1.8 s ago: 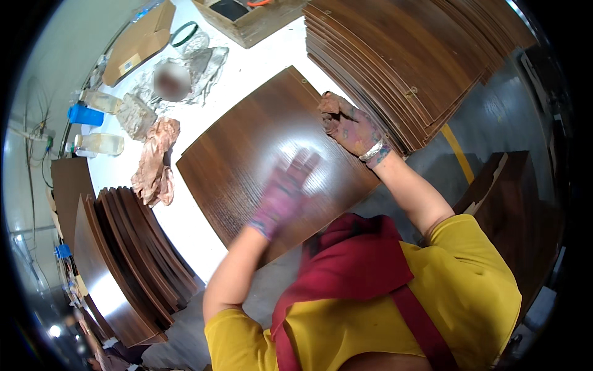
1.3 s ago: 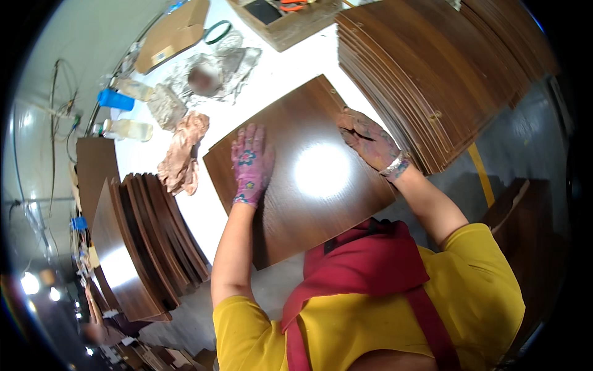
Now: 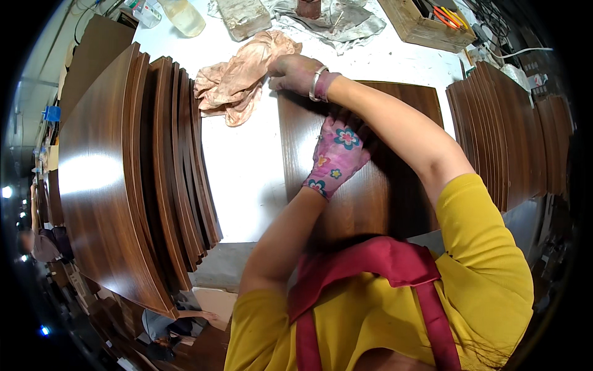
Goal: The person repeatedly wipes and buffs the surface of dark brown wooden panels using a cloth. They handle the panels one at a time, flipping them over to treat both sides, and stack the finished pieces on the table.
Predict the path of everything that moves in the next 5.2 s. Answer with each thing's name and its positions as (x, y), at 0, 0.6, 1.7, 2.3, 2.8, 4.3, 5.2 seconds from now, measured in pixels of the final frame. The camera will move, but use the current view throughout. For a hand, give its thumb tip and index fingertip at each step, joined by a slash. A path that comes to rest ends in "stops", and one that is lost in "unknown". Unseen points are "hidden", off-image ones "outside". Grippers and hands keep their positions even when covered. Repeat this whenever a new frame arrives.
small tan buffing pad: (274, 72) (287, 69) (430, 85) (434, 106) (444, 213) (282, 228) hidden
left hand: (368, 149)/(363, 123) (367, 145)/(364, 120) (358, 134)/(358, 108) (358, 132)/(357, 108) (361, 128)/(360, 104) (350, 156)/(356, 133) (377, 243)/(385, 222)
right hand: (271, 86)/(273, 77) (288, 85)/(290, 80) (432, 86)/(434, 86) (435, 108)/(437, 107) (443, 216)/(446, 216) (281, 241)/(287, 236) (279, 239)/(281, 231)

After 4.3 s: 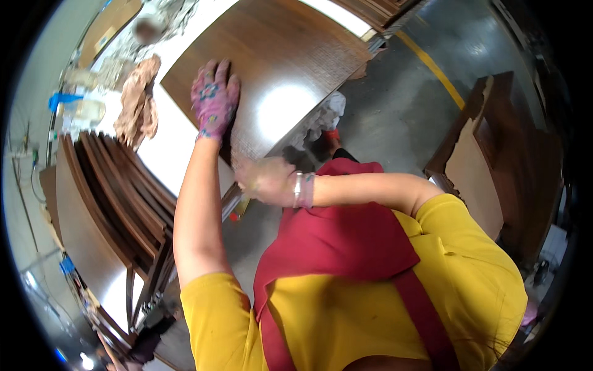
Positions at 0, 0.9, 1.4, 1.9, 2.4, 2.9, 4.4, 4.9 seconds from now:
dark brown wooden panel: (264, 70) (264, 70) (264, 70) (264, 70) (264, 70) (248, 67) (93, 232) (86, 245)
small tan buffing pad: (241, 176) hidden hidden hidden outside (343, 39) (73, 230) (314, 16)
left hand: (235, 79)/(225, 62) (316, 114)/(303, 91) (315, 118)/(294, 84) (316, 123)/(292, 86) (254, 150)/(227, 132) (218, 150)/(223, 141) (103, 321)/(94, 316) (296, 132)/(285, 109)
right hand: (249, 188)/(252, 180) (235, 182)/(233, 175) (217, 156)/(216, 153) (167, 97)/(166, 100) (292, 1)/outside (349, 37)/(336, 32) (74, 244)/(70, 233) (317, 10)/(309, 9)

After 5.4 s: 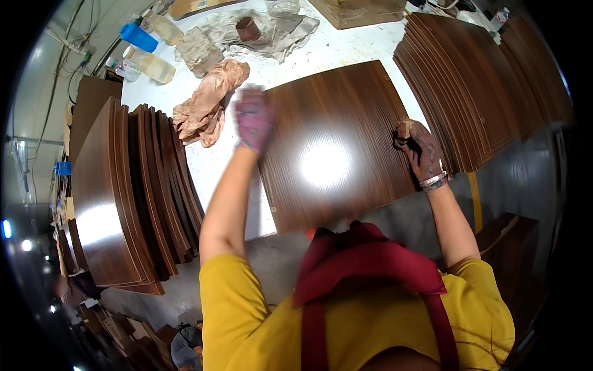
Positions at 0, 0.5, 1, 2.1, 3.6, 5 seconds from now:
small tan buffing pad: (403, 129) (249, 83) hidden (384, 57) (406, 97) (414, 188)
left hand: (277, 108)/(261, 94) (338, 140)/(330, 118) (338, 138)/(331, 117) (331, 137)/(326, 112) (327, 135)/(325, 110) (322, 138)/(324, 115)
right hand: (413, 126)/(403, 120) (248, 90)/(250, 86) (244, 98)/(244, 93) (384, 57)/(386, 57) (405, 99)/(408, 100) (411, 186)/(416, 184)

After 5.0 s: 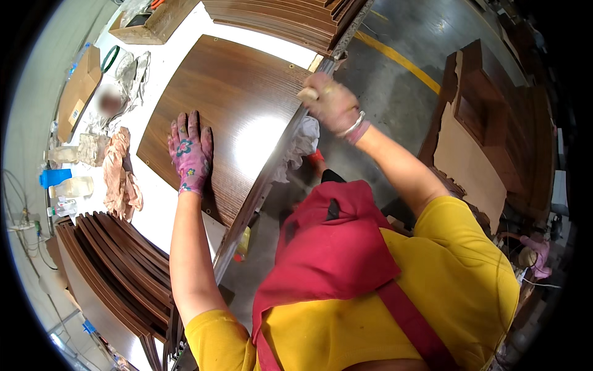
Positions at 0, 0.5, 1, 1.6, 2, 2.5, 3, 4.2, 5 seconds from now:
dark brown wooden panel: (227, 121) (227, 121) (227, 121) (227, 121) (227, 121) (227, 121) (227, 121) (227, 121) (203, 128)
small tan buffing pad: (308, 95) (222, 237) hidden hidden hidden (188, 103) (131, 152) hidden (220, 125)
left hand: (206, 129)/(193, 112) (207, 130)/(192, 112) (269, 151)/(246, 129) (277, 151)/(253, 135) (277, 152)/(250, 134) (273, 151)/(246, 130) (278, 147)/(255, 129) (246, 145)/(237, 127) (155, 129)/(144, 129)
right hand: (302, 96)/(308, 90) (234, 245)/(235, 240) (218, 227)/(212, 221) (202, 215)/(202, 209) (147, 167)/(148, 165) (181, 102)/(177, 99) (139, 157)/(134, 157) (224, 224)/(220, 220) (224, 131)/(218, 117)

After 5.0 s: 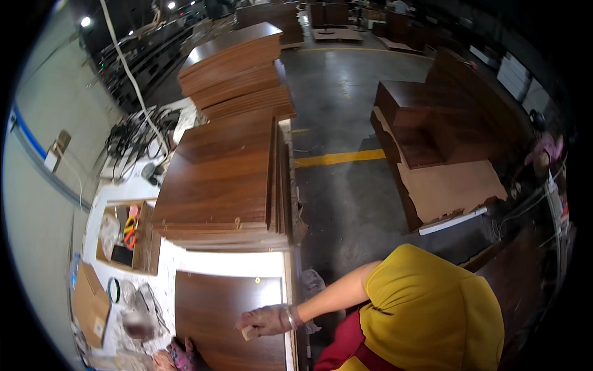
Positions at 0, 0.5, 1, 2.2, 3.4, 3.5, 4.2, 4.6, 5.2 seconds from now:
dark brown wooden panel: (230, 325) (229, 331) (237, 343) (188, 356) (251, 329) stops
small tan buffing pad: (248, 332) (248, 334) (247, 335) hidden (216, 290) (209, 297) (186, 366) (187, 339) (186, 263)
left hand: (192, 341)/(181, 342) (193, 354)/(183, 354) outside outside (211, 363)/(200, 368) (219, 358)/(205, 362) (253, 343)/(232, 343) (253, 346)/(230, 346) (249, 349)/(226, 348)
right hand: (254, 335)/(243, 326) (248, 338)/(238, 329) (249, 338)/(238, 330) (189, 238)/(181, 240) (213, 289)/(212, 287) (207, 298)/(205, 296) outside/(189, 367) (191, 341)/(190, 339) (186, 265)/(187, 261)

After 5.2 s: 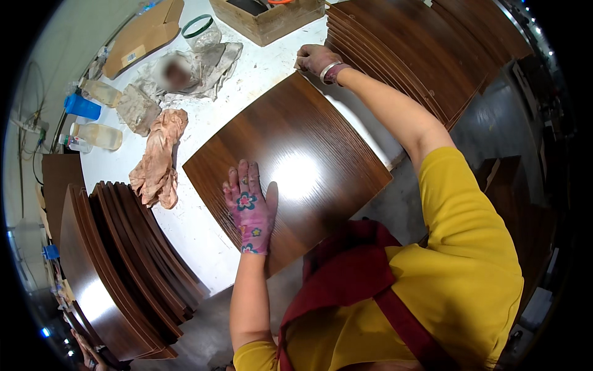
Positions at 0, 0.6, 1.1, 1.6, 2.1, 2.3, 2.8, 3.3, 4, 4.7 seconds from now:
small tan buffing pad: (300, 63) (322, 89) (397, 185) (367, 199) (325, 230) (272, 258) (252, 259) hidden hidden (366, 149)
left hand: (270, 186)/(252, 164) (267, 184)/(250, 163) (266, 178)/(249, 159) (262, 175)/(245, 157) (265, 173)/(248, 154) (265, 174)/(249, 153) (325, 230)/(315, 208) (333, 231)/(310, 202) (334, 232)/(316, 204) (266, 270)/(261, 255)
right hand: (300, 64)/(301, 64) (322, 88)/(324, 88) (398, 183)/(399, 180) (369, 195)/(375, 187) (322, 235)/(324, 228) (276, 268)/(278, 263) (261, 263)/(252, 254) (261, 273)/(258, 270) (176, 155)/(174, 151) (370, 145)/(366, 146)

